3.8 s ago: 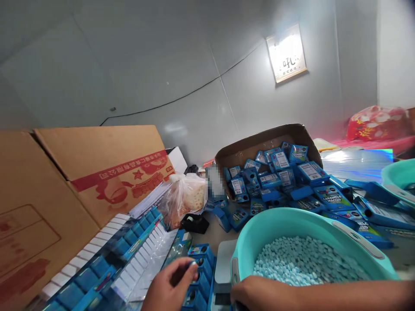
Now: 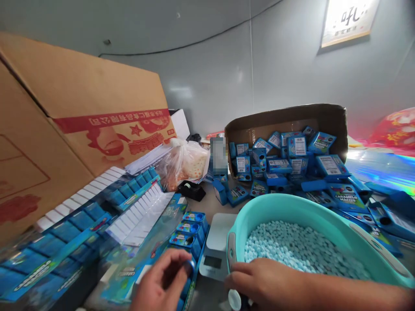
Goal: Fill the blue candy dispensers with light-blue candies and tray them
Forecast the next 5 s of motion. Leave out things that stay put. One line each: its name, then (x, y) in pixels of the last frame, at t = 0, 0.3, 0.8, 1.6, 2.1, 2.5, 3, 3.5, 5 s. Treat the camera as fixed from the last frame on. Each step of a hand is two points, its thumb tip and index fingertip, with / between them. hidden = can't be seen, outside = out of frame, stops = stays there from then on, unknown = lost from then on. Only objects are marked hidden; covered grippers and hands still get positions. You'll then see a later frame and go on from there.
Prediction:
bunch of shiny blue caps: (237, 299) (237, 299) (235, 299) (237, 295) (238, 291) (238, 291) (238, 294) (240, 290) (244, 292)
round blue cap: (191, 264) (189, 240) (190, 238) (191, 242) stops
round blue cap: hidden hidden hidden (231, 293) (189, 276) (183, 256) (185, 257) stops
round blue cap: hidden hidden hidden hidden hidden hidden hidden (219, 286) (178, 278)
left hand: (195, 265)/(193, 263) (189, 237)/(187, 237) (189, 241)/(185, 232) unknown
right hand: outside/(229, 295) outside/(228, 297) outside/(231, 299) outside/(230, 293) outside/(228, 292) outside/(231, 294) outside/(228, 293) outside/(227, 286) outside/(228, 292)

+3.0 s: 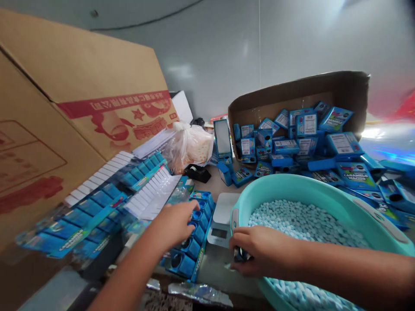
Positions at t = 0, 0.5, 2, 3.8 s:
round blue cap: hidden (223, 248) (187, 242) (187, 242)
left hand: (193, 227)/(199, 212) (228, 249)/(221, 243) (245, 250)/(239, 254) unknown
right hand: (234, 271)/(232, 253) (235, 275)/(230, 248) (241, 267)/(231, 252) (231, 255)/(224, 249)

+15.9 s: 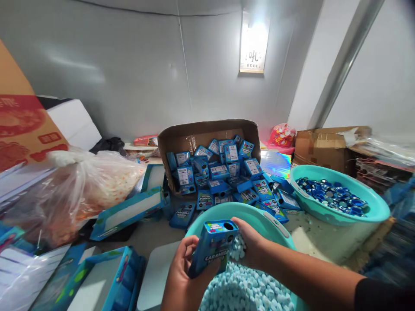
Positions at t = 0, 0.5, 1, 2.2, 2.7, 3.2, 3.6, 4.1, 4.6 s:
blue candy dispenser: hidden (230, 268) (225, 264) (226, 267) (224, 273) (224, 273) (225, 269) (220, 265) (212, 261)
handful of light-blue candies: (236, 248) (239, 222) hidden (234, 244) (233, 245) (236, 246) (235, 246) (236, 246) hidden
right hand: (226, 221)/(220, 230) (237, 206)/(231, 208) unknown

